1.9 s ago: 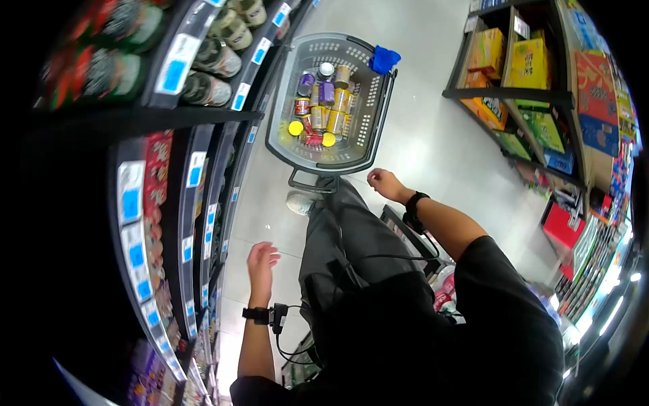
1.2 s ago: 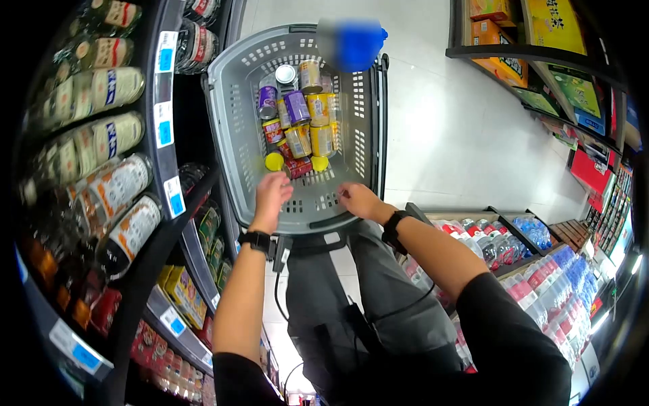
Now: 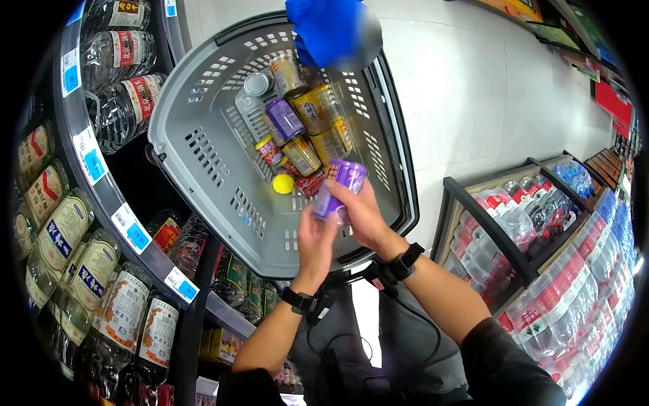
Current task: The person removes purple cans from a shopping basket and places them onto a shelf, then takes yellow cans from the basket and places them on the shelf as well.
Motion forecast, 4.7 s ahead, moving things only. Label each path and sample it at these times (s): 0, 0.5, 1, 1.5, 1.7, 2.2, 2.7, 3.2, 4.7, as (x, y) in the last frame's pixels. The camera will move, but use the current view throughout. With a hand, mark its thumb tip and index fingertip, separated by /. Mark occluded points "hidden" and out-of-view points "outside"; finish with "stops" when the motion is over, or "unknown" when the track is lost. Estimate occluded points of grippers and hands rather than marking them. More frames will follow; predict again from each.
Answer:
purple porridge can: (340, 189) (378, 246) (454, 319) hidden hidden hidden outside outside hidden
purple porridge can: (284, 119) (282, 113) (318, 241) hidden hidden outside outside outside outside
left hand: (329, 210)/(325, 200) (298, 108)/(294, 110) (336, 260)/(311, 222) unknown
right hand: (330, 180)/(334, 169) (367, 259)/(374, 222) (446, 332)/(448, 264) unknown

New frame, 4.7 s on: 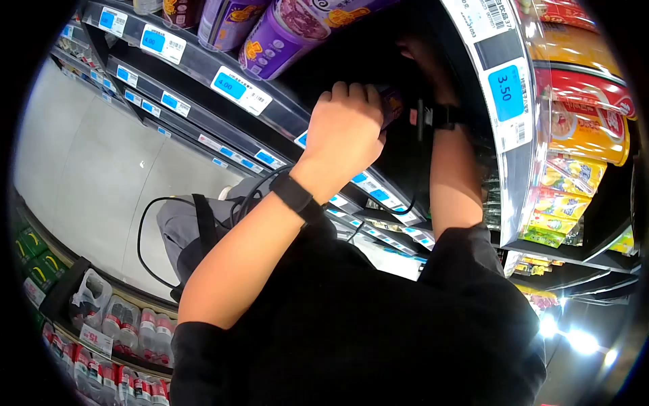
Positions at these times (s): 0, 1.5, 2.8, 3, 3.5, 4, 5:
purple porridge can: hidden (407, 105) (376, 64) (380, 64) (363, 54) (363, 54) hidden
purple porridge can: (386, 106) (361, 102) (314, 86) (315, 85) (312, 82) (312, 82) hidden
left hand: (375, 126)/(368, 97) (369, 115)/(367, 63) unknown
right hand: (421, 33)/(407, 29) (389, 108)/(410, 88) (336, 75)/(372, 59) (334, 69)/(369, 58) (366, 211)/(387, 194) (349, 342)/(345, 339) (287, 275)/(286, 271)

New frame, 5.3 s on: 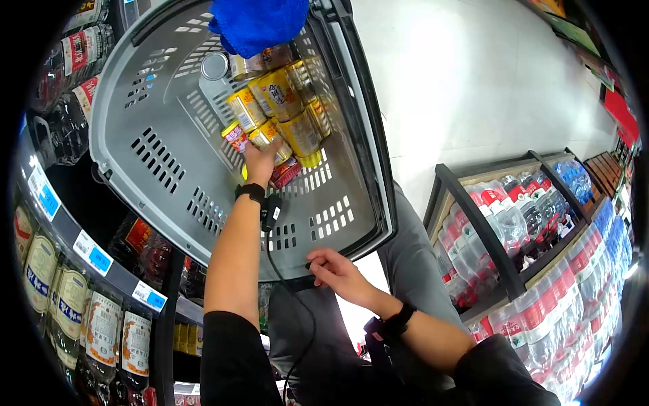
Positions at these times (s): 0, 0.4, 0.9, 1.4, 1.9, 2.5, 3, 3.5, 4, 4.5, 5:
yellow porridge can: (271, 141) (273, 167) (338, 235) (342, 239) (345, 242) (349, 245) (348, 244) (345, 237) (289, 163) (288, 160) (282, 149)
yellow porridge can: (280, 95) (280, 95) (280, 95) (280, 95) (272, 115) (281, 119) (289, 104) stops
cream can with white lid: (246, 66) (246, 66) (246, 66) (246, 66) (246, 66) (246, 66) (246, 66) (252, 65) (231, 204) (251, 209) (316, 183)
left hand: (276, 136)/(264, 132) (278, 168)/(271, 155) (299, 151)/(299, 145) (297, 108)/(273, 104) (285, 125)/(285, 125) (295, 132)/(291, 131) (308, 109)/(289, 107) (261, 70)/(253, 77) (230, 212)/(244, 203) (251, 218)/(262, 215) (298, 222)/(297, 196)
right hand: (313, 265)/(308, 258) (317, 253)/(313, 232) (324, 248)/(336, 200) (333, 255)/(337, 204) (336, 245)/(340, 208) (344, 250)/(344, 210) (343, 248)/(342, 212) (333, 233)/(336, 215) (276, 175)/(309, 145) (286, 171)/(300, 144) (308, 174)/(324, 157)

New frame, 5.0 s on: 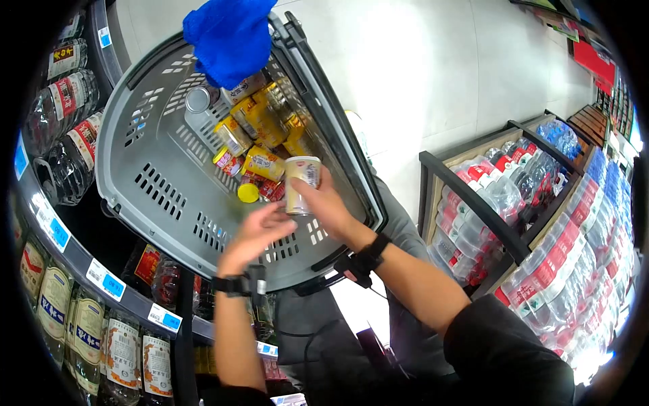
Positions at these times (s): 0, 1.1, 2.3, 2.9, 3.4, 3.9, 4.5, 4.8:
cream can with white lid: (301, 185) (309, 195) hidden hidden hidden outside outside outside
cream can with white lid: (244, 89) hidden hidden outside outside outside outside outside
left hand: (292, 222)/(287, 201) (249, 81)/(244, 75) unknown
right hand: (293, 178)/(306, 162) (299, 207)/(308, 173) unknown

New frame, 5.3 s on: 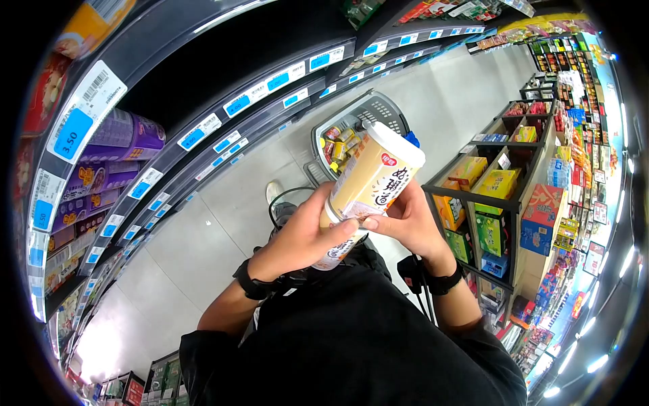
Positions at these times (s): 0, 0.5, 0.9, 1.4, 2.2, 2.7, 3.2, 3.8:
cream can with white lid: (376, 175) (363, 175) (365, 175) (335, 173) (263, 153) (253, 141) (234, 71) (226, 46)
cream can with white lid: (336, 235) (326, 239) (324, 238) (301, 244) (267, 230) (253, 221) (223, 156) (203, 73)
left hand: (355, 221)/(352, 187) (343, 222)/(341, 187) (350, 228)/(340, 186) (318, 230)/(305, 187) (261, 198)/(264, 177) (242, 185)/(255, 164) (176, 194)/(183, 164) (147, 297)/(150, 272)
right hand: (363, 221)/(370, 162) (350, 225)/(357, 161) (353, 222)/(363, 165) (325, 230)/(328, 168) (263, 208)/(267, 169) (250, 191)/(257, 161) (223, 113)/(231, 94) (212, 34)/(219, 18)

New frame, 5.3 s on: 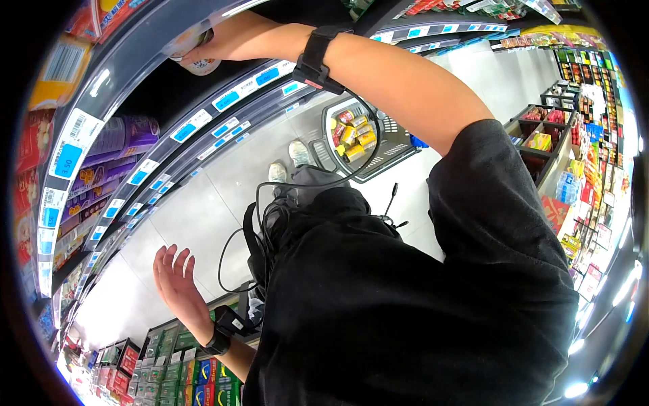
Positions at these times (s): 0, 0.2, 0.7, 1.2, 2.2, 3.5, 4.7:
cream can with white lid: (188, 43) (193, 37) hidden hidden hidden (403, 26) hidden
cream can with white lid: (201, 62) (201, 55) hidden hidden hidden (215, 17) (215, 17)
dark red can with black lid: hidden hidden hidden hidden (389, 115) (397, 157) (219, 259)
left hand: (161, 264)/(164, 244) (161, 261)/(163, 241) (156, 252)/(159, 231) (195, 192)/(204, 177) (375, 118)/(375, 110) (413, 139)/(428, 177) (188, 313)/(186, 278)
right hand: (183, 64)/(179, 24) (182, 58)/(181, 19) (208, 24)/(212, 3) (341, 126)/(340, 115) (408, 191)/(406, 188) (446, 175)/(442, 151) (212, 314)/(184, 273)

